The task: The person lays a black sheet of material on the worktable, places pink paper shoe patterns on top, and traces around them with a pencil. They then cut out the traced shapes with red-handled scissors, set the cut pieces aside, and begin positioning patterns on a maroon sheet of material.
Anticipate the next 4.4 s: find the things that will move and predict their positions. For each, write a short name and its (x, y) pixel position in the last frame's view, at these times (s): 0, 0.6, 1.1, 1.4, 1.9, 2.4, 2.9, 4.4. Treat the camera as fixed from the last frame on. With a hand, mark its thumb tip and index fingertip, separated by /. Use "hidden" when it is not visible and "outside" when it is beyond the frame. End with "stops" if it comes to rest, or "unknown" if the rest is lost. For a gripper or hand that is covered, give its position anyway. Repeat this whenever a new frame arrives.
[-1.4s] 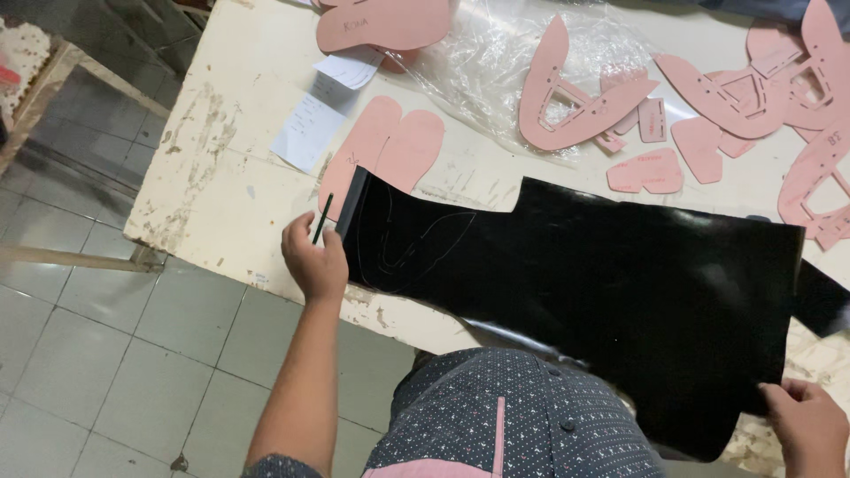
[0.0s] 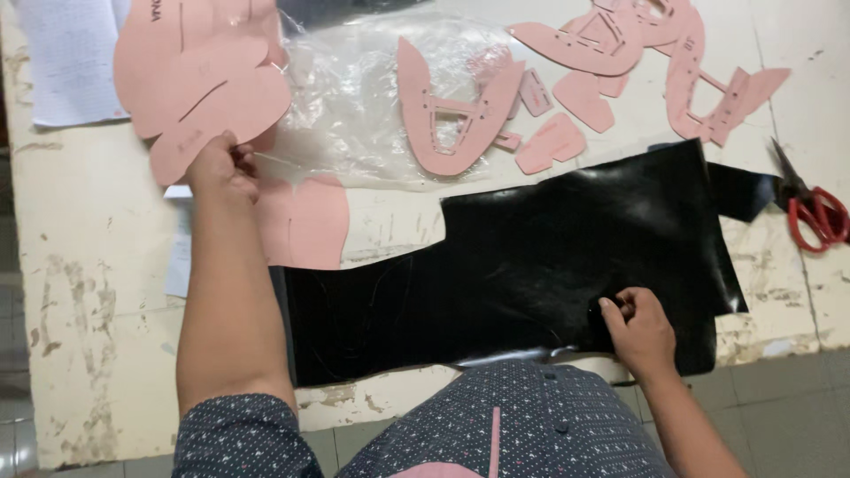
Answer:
glossy black sheet: (538, 272) (538, 272) (538, 272) (538, 272) (538, 272) (538, 272) (562, 283) (522, 266)
pink double-insole pattern marked KONA: (206, 100) (199, 95) (538, 248) (533, 222) (526, 228) (522, 230) (522, 230) (578, 232)
left hand: (233, 122)/(231, 122) (200, 158)/(197, 153) (431, 292)/(419, 260) (411, 307)/(402, 279) (460, 300)/(442, 263) (461, 301)/(443, 266) (455, 301)/(437, 265) (435, 299)/(416, 262)
right hand: (605, 303)/(622, 299) (588, 295)/(603, 269) (614, 249)/(611, 247) (607, 226)/(607, 219) (598, 223)/(599, 214) (714, 186)/(738, 178) (730, 151)/(738, 139) (656, 253)/(653, 251)

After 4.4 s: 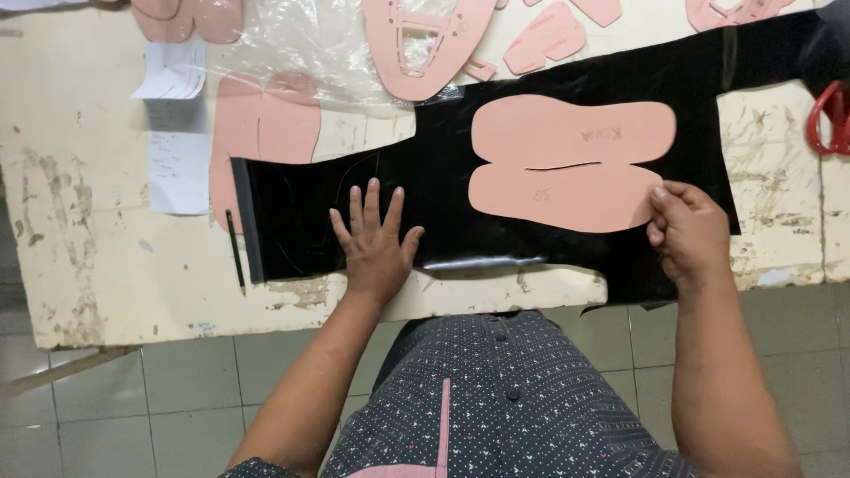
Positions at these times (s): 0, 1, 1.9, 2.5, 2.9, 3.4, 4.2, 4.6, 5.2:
pink double-insole pattern marked KONA: (571, 165) (531, 204) (536, 205) (515, 205) stops
left hand: (420, 233)/(402, 194) (449, 256)/(441, 224) (457, 260)/(449, 241) (444, 262)/(433, 237) (439, 261)/(427, 228) (440, 262)/(427, 229) (444, 263)/(431, 230) stops
right hand: (654, 192)/(652, 191) (603, 232)/(612, 224) (604, 234)/(609, 221) (586, 246)/(603, 205) (584, 245)/(599, 207) (585, 250)/(599, 207) (665, 217)/(694, 196) (660, 219)/(681, 202) (584, 230)/(611, 201)

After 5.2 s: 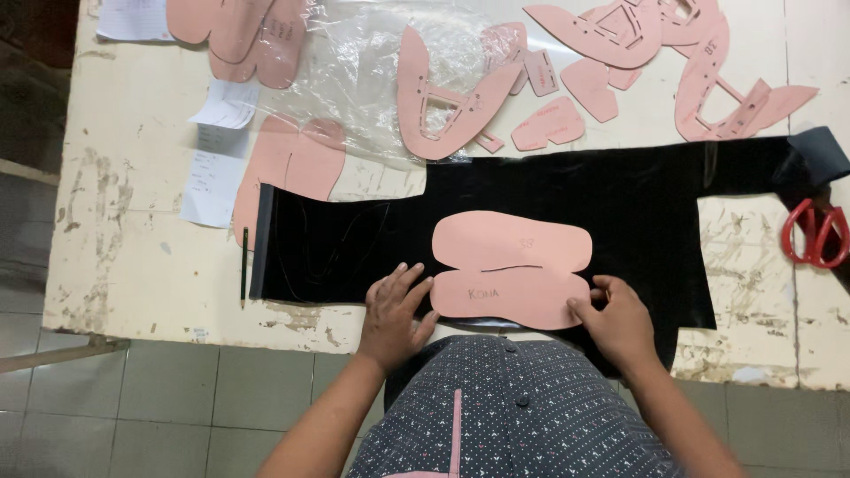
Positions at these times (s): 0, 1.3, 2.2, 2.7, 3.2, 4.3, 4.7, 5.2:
pink double-insole pattern marked KONA: (511, 270) (552, 217) (518, 218) (510, 221) (510, 219) (509, 220) (521, 225) (510, 224)
left hand: (434, 315)/(429, 282) (414, 228)/(419, 216) (445, 269)/(436, 235) (435, 271)/(429, 237) (433, 268)/(427, 237) (421, 264)/(426, 237) (453, 267)/(446, 239) (491, 299)/(482, 295)
right hand: (572, 299)/(601, 276) (628, 244)/(632, 238) (595, 261)/(607, 245) (584, 274)/(593, 250) (582, 277)/(591, 253) (580, 268)/(591, 247) (606, 277)/(575, 270) (571, 269)/(569, 266)

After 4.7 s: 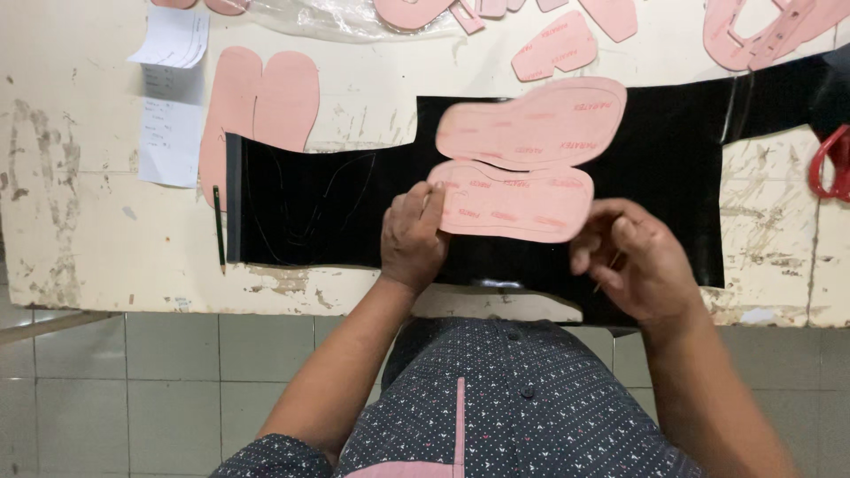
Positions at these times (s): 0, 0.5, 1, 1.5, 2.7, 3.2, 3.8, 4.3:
pink double-insole pattern marked KONA: (525, 165) (511, 165) stops
left hand: (450, 216)/(441, 185) (492, 248)/(482, 244) (434, 217)/(418, 181) (426, 217)/(419, 184) (431, 219)/(427, 189) stops
right hand: (621, 219)/(586, 213) (578, 212)/(576, 209) (583, 192)/(596, 183) (583, 219)/(593, 188) (582, 221)/(599, 180) (585, 217)/(599, 180) stops

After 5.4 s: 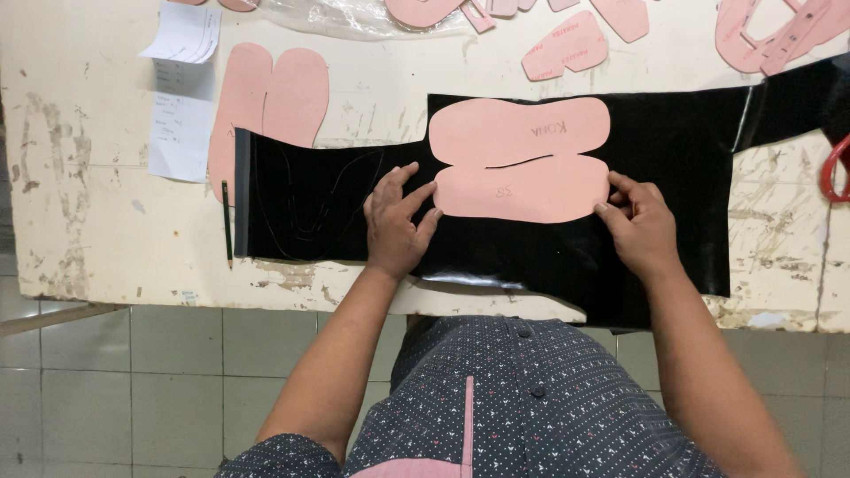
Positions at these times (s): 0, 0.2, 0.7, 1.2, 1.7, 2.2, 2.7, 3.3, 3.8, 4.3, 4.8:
thin gold tracing pen: hidden hidden hidden hidden hidden (538, 169) (504, 172) (471, 176) (472, 147) (473, 116) (475, 83)
left hand: (439, 215)/(435, 189) (440, 216)/(437, 191) (439, 216)/(436, 191) (437, 215)/(435, 188) (533, 250)/(534, 200) (537, 268)/(540, 195) (536, 262)/(528, 228) (533, 256)/(533, 196) (534, 254)/(536, 223) (532, 256)/(536, 203) (528, 252)/(544, 198)
right hand: (599, 209)/(611, 178) (602, 209)/(609, 180) (604, 211)/(610, 180) (599, 211)/(609, 179) (599, 210)/(611, 175) (541, 149)/(536, 149) (438, 173)/(444, 172) (492, 192)/(490, 179) (443, 177)/(447, 175) (461, 155)/(464, 157) (463, 96)/(465, 94)

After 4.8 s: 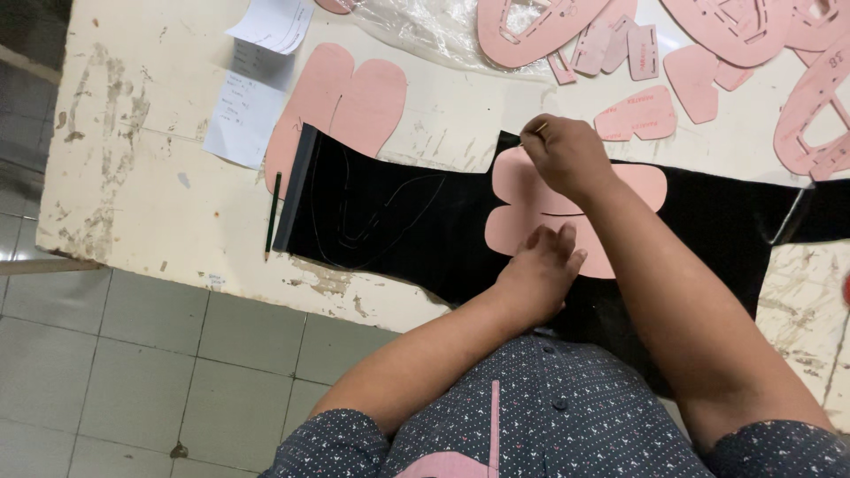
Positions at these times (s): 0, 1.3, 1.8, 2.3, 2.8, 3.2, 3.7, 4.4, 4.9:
thin gold tracing pen: (541, 127) (576, 146) (674, 162) (665, 167) (662, 215) (676, 239) (613, 281) (646, 280) (669, 279)
left hand: (557, 298)/(584, 250) (560, 235)/(573, 198) (562, 238)/(591, 213) (559, 236)/(593, 207) (549, 241)/(597, 209) (546, 253)/(576, 215) (528, 226)/(571, 222) (530, 227)/(576, 219) (524, 248)/(543, 242)
right hand: (527, 137)/(527, 135) (574, 145)/(567, 144) (665, 160)/(661, 159) (662, 166)/(654, 165) (657, 215)/(657, 210) (667, 239)/(662, 235) (605, 284)/(607, 278) (501, 257)/(501, 248) (657, 267)/(661, 261)

